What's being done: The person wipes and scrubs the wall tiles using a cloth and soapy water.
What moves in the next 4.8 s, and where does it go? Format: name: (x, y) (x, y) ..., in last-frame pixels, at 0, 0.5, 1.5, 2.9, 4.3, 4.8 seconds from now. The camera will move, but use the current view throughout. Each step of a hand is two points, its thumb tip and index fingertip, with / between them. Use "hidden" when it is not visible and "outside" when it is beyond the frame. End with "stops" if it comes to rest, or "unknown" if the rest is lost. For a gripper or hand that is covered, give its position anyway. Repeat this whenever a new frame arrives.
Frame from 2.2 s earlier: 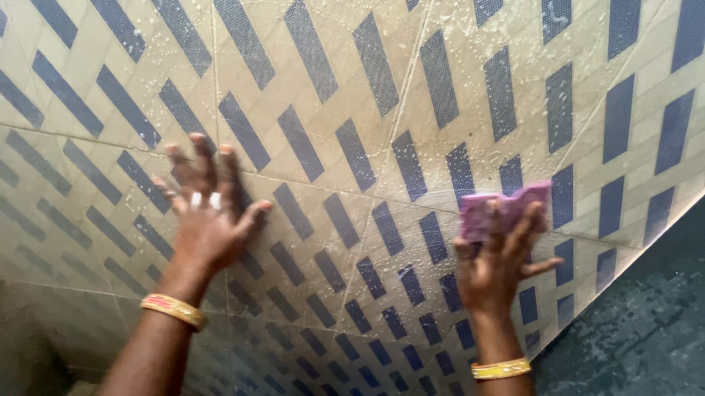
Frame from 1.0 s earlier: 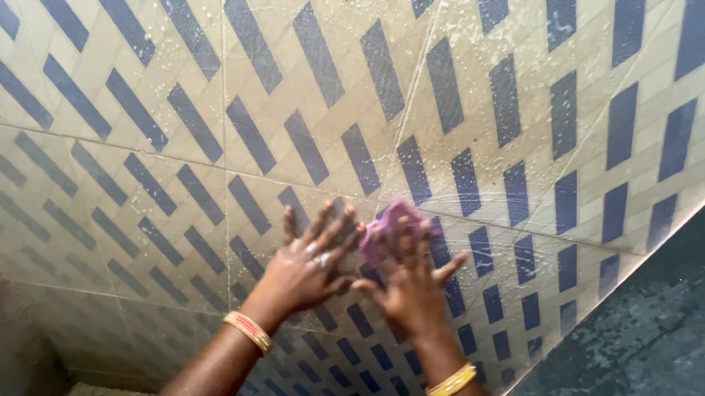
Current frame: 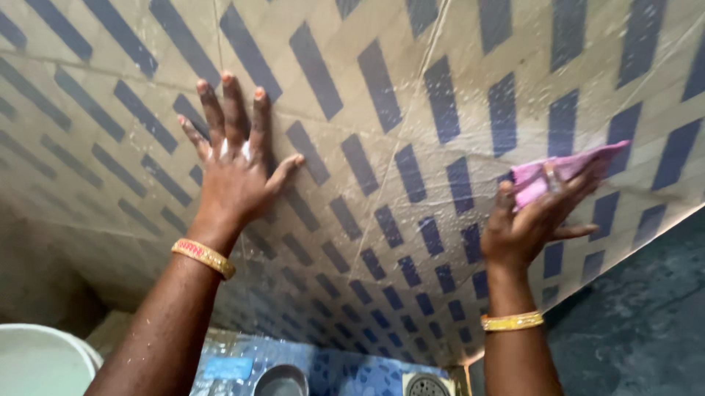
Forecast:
pink cleaning cloth: (562, 176) (473, 167) (583, 176) (423, 187) (401, 197) (571, 160)
left hand: (304, 159)/(262, 94) (345, 204)/(333, 126) (298, 176)/(243, 88) (364, 234)/(370, 182) (364, 229)/(359, 173) (276, 140)/(203, 79)
right hand: (507, 186)/(593, 171) (431, 178)/(487, 153) (543, 186)/(606, 163) (370, 227)/(411, 178) (355, 251)/(398, 188) (501, 173)/(596, 145)

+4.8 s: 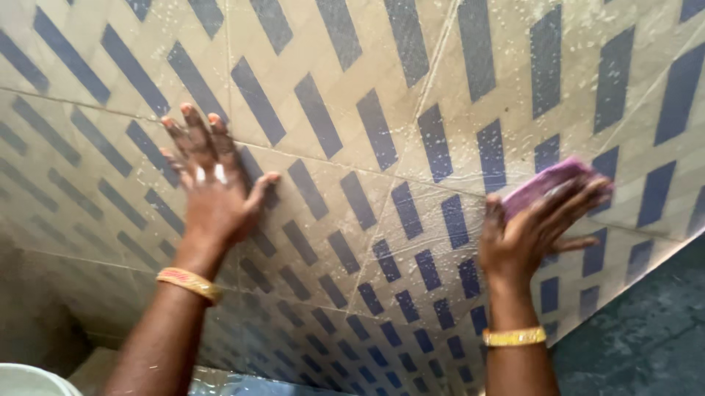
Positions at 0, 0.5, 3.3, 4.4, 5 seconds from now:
pink cleaning cloth: (553, 189) (429, 160) (500, 10) (453, 218) (415, 217)
left hand: (280, 169)/(217, 114) (383, 213)/(383, 152) (389, 35)/outside (345, 231)/(341, 182) (375, 261)/(379, 213)
right hand: (490, 201)/(575, 175) (401, 183)/(419, 140) (456, 41)/outside (423, 231)/(447, 201) (389, 233)/(412, 202)

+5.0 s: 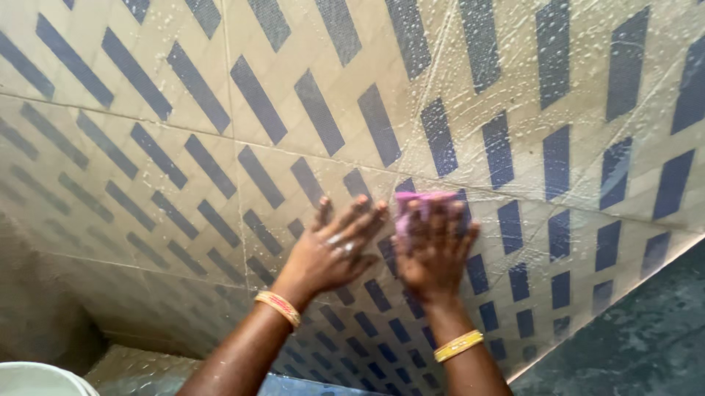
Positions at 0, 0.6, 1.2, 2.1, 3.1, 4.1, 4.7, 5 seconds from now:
pink cleaning cloth: (426, 216) (419, 218) (516, 214) (416, 204) (426, 211) (431, 153) (421, 210) (303, 128)
left hand: (386, 262)/(389, 213) (392, 262)/(390, 208) (339, 209)/(293, 157) (366, 242)/(338, 225) (373, 256)/(379, 209) (306, 215)/(258, 146) (298, 230)/(264, 153) (271, 226)/(233, 145)
right hand: (400, 232)/(424, 200) (397, 226)/(414, 201) (473, 217)/(530, 194) (382, 230)/(399, 194) (399, 236)/(419, 198) (398, 168)/(432, 136) (398, 231)/(406, 201) (295, 166)/(290, 120)

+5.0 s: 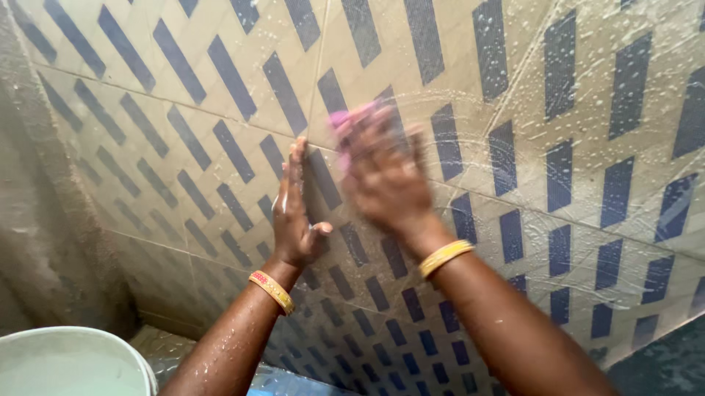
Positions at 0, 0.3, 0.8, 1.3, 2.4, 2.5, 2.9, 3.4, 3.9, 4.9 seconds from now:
pink cleaning cloth: (361, 134) (342, 280) (521, 180) (320, 218) (620, 255) (620, 254) (524, 231) (475, 226) (619, 234) (418, 224)
left hand: (329, 228)/(297, 145) (330, 228)/(292, 153) (395, 325)/(405, 265) (407, 357)/(425, 307) (326, 172)/(286, 129) (334, 175)/(291, 132) (395, 214)/(378, 161) (431, 239)/(451, 205) (360, 167)/(304, 126) (388, 196)/(359, 144)
right hand: (348, 171)/(351, 126) (366, 306)/(337, 286) (473, 210)/(508, 165) (334, 235)/(300, 218) (584, 256)/(652, 244) (581, 249)/(648, 237) (483, 242)/(534, 211) (445, 248)/(458, 214) (583, 233)/(655, 216) (396, 248)/(410, 215)

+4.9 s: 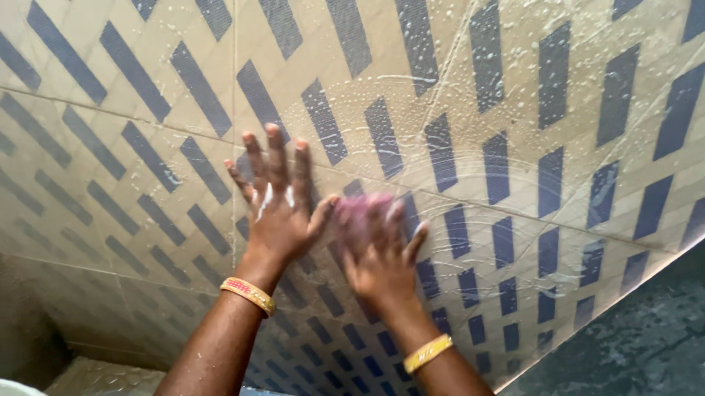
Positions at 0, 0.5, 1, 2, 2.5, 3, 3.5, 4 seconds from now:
pink cleaning cloth: (366, 220) (514, 237) (488, 219) (417, 270) (407, 213) (495, 230) (386, 260) (519, 247)
left hand: (333, 194)/(297, 144) (357, 280)/(380, 254) (377, 243)/(373, 193) (329, 259)/(306, 221) (375, 254)/(378, 207) (337, 229)/(318, 176) (366, 297)/(371, 253) (314, 208)/(266, 164)
right hand: (348, 246)/(356, 211) (479, 245)/(525, 223) (453, 226)/(503, 205) (389, 282)/(429, 257) (381, 249)/(408, 205) (448, 233)/(513, 218) (359, 288)/(385, 252) (478, 242)/(540, 236)

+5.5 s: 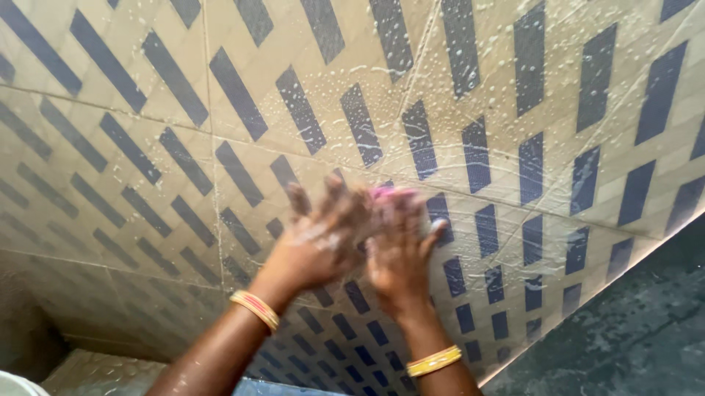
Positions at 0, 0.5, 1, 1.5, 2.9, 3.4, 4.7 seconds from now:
pink cleaning cloth: (394, 207) (520, 214) (488, 199) (386, 205) (443, 201) (540, 227) (434, 202)
left hand: (355, 246)/(355, 192) (289, 185)/(229, 130) (329, 216)/(312, 155) (368, 274)/(371, 217) (367, 237)/(336, 173) (263, 188)/(201, 145) (340, 224)/(326, 162)
right hand: (396, 237)/(400, 194) (494, 217)/(551, 205) (460, 207)/(501, 177) (370, 237)/(382, 194) (415, 215)/(446, 182) (515, 222)/(577, 218) (399, 219)/(452, 182)

